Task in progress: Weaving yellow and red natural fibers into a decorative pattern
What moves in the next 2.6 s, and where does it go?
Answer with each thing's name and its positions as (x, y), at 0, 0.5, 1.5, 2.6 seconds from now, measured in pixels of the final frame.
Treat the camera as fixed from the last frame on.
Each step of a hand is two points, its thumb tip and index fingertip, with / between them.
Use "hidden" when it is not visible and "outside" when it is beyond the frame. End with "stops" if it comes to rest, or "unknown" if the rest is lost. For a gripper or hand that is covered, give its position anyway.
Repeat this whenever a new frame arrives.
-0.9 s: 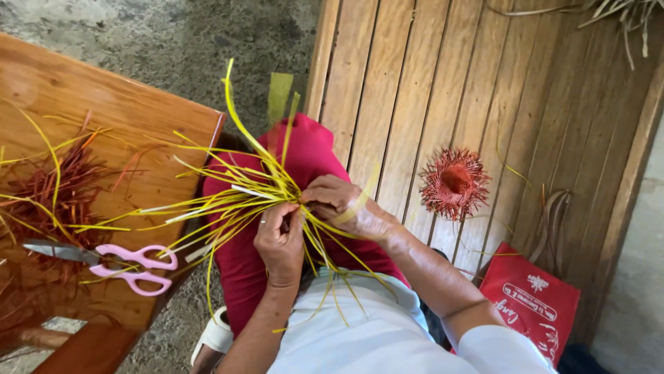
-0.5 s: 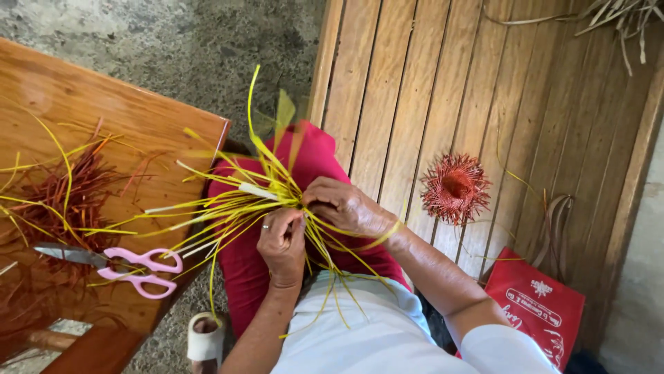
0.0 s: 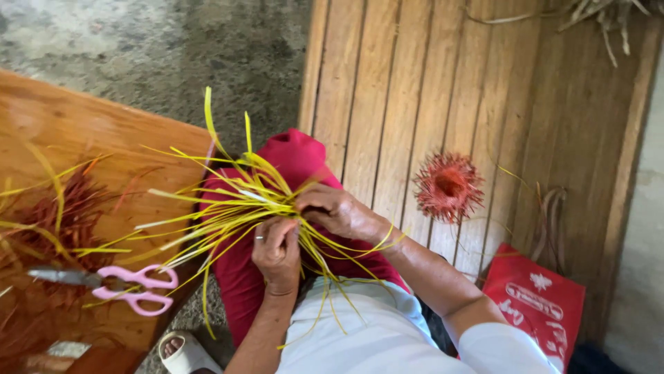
right hand: (301, 213)/(292, 208) (304, 207)/(301, 215) (306, 211)/(307, 204) (309, 219)/(295, 209)

